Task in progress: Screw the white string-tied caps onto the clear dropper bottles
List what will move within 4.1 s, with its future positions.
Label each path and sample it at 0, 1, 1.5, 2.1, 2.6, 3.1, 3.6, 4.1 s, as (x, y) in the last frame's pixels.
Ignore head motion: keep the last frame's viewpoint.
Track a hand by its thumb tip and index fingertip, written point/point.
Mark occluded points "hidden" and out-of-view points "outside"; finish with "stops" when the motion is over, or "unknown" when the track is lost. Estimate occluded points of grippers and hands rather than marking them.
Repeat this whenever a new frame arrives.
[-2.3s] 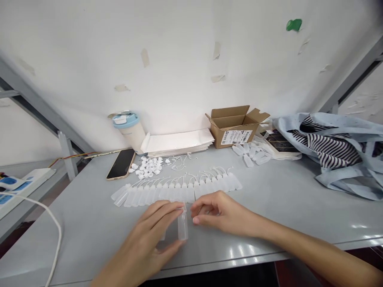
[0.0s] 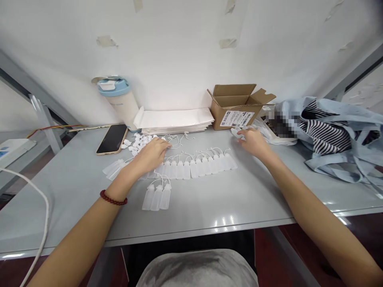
clear dropper bottle: (237, 134) (235, 134) (222, 142) (201, 163) (201, 163) (204, 156) (201, 171) (175, 201)
white string-tied cap: hidden (166, 144) (174, 147) (194, 158) (197, 158) (202, 150) (199, 160) (176, 188)
left hand: (164, 148)/(173, 148) (169, 143)/(175, 142) (180, 148)/(179, 150) (193, 156)/(197, 158) (193, 160)/(202, 155) (198, 161)/(204, 152) (203, 177)/(208, 159) (173, 205)/(184, 186)
right hand: (239, 140)/(236, 135) (237, 144)/(236, 135) (221, 144)/(219, 140) (201, 169)/(196, 154) (201, 165)/(196, 155) (204, 157)/(202, 151) (200, 166)/(199, 161) (186, 206)/(175, 190)

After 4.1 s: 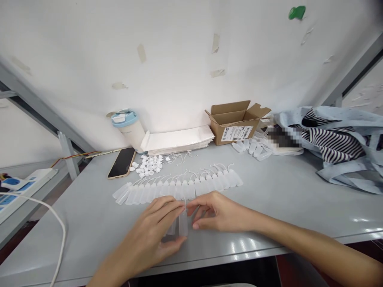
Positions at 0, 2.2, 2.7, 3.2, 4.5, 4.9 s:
clear dropper bottle: hidden hidden hidden hidden (236, 149) (219, 159)
right hand: (191, 231)/(180, 213) outside outside unknown

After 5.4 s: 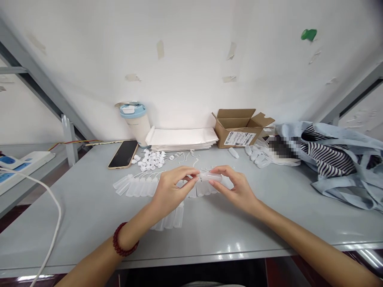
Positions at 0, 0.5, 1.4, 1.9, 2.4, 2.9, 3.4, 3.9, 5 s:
clear dropper bottle: (209, 177) (210, 176) (212, 187) (209, 191) (189, 212) (186, 221) (186, 219) (189, 217) (189, 217)
white string-tied cap: (197, 175) (204, 176) (210, 175) (209, 180) (189, 198) (189, 200) (189, 202) stops
left hand: (197, 177)/(201, 175) (201, 183)/(211, 176) (213, 199)/(214, 175) (208, 197)/(216, 181) (186, 220)/(194, 202) (184, 223)/(192, 217) (182, 225)/(191, 218) (178, 171)/(183, 172) (170, 146)/(171, 146)
right hand: (211, 181)/(211, 175) (211, 184)/(206, 168) (214, 181)/(204, 177) (209, 187)/(205, 180) (211, 177)/(207, 183) (214, 173)/(212, 183) (218, 167)/(216, 175) (230, 155)/(226, 156) (238, 156)/(233, 153)

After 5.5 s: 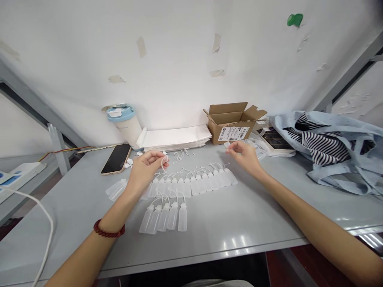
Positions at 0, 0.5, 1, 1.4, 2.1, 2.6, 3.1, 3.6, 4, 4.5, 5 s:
clear dropper bottle: (229, 147) (207, 168) (202, 178) (202, 180) (202, 183) (203, 188) (201, 191) (201, 192) (196, 212) (191, 220) (189, 220)
white string-tied cap: (165, 156) (189, 172) (195, 177) (198, 178) (197, 178) (198, 181) (201, 179) (202, 179) (197, 199) (194, 201) (192, 203)
left hand: (169, 157)/(165, 157) (191, 171)/(188, 173) (198, 177)/(197, 179) (198, 179)/(199, 180) (198, 180)/(200, 178) (200, 184)/(203, 179) (197, 181)/(199, 178) (204, 200)/(206, 180) (194, 221)/(196, 210) (190, 225)/(192, 221) (186, 227)/(186, 224)
right hand: (228, 150)/(227, 149) (211, 170)/(204, 162) (207, 179)/(199, 173) (207, 179)/(201, 175) (203, 187)/(198, 178) (200, 193)/(197, 180) (203, 189)/(197, 176) (201, 183)/(198, 180) (194, 204)/(198, 211) (197, 211)/(199, 218) (194, 210)/(191, 214)

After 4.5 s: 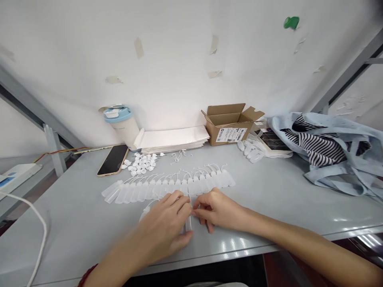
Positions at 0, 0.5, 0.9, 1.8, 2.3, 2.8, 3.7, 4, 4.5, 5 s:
clear dropper bottle: hidden hidden hidden (241, 147) (243, 147) (239, 145) (230, 146) (220, 154) (204, 170) (204, 174)
white string-tied cap: hidden hidden hidden hidden hidden hidden (176, 164) (183, 159) (193, 168) (197, 172)
left hand: (187, 228)/(188, 223) (183, 229)/(182, 226) (182, 229)/(180, 227) (171, 161)/(177, 162) (166, 167)/(179, 163) (167, 168)/(179, 165) (175, 169)/(180, 172) (181, 165)/(189, 161) (196, 178)/(207, 170) (195, 177)/(205, 174)
right hand: (194, 213)/(196, 220) (191, 212)/(188, 216) (191, 212)/(188, 215) (237, 147)/(232, 146) (247, 147)/(240, 145) (241, 149)/(236, 148) (228, 148)/(226, 146) (218, 158)/(217, 158) (209, 176)/(200, 167) (207, 179)/(200, 169)

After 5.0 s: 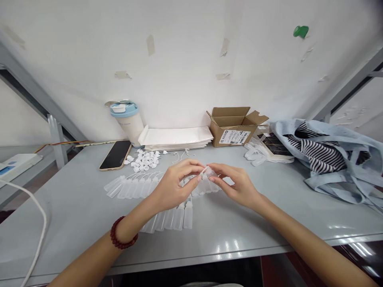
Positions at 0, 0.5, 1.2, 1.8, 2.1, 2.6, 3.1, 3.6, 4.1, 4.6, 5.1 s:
clear dropper bottle: (209, 173) (211, 174) (211, 183) (205, 196) (202, 208) (198, 219) stops
white string-tied cap: (203, 171) (207, 168) (210, 172) (206, 183) (203, 195) (199, 205) stops
clear dropper bottle: hidden hidden hidden hidden hidden hidden hidden hidden (250, 156) (256, 160) (213, 175)
white string-tied cap: hidden hidden hidden hidden hidden hidden hidden hidden hidden (176, 154) (200, 171)
left hand: (200, 176)/(211, 174) (201, 177)/(211, 171) (204, 183)/(214, 176) (206, 202)/(211, 193) (200, 216)/(209, 202) (198, 228)/(203, 213) (193, 224)/(197, 217) (192, 203)/(188, 199) (176, 156)/(182, 159) (175, 158)/(179, 161) (199, 169)/(200, 170)
right hand: (211, 178)/(206, 168) (211, 178)/(206, 168) (209, 177)/(211, 175) (202, 189)/(207, 187) (202, 201)/(205, 201) (203, 218)/(203, 218) (201, 218)/(198, 215) (211, 195)/(208, 196) (258, 154)/(248, 154) (264, 164)/(252, 162) (213, 179)/(212, 174)

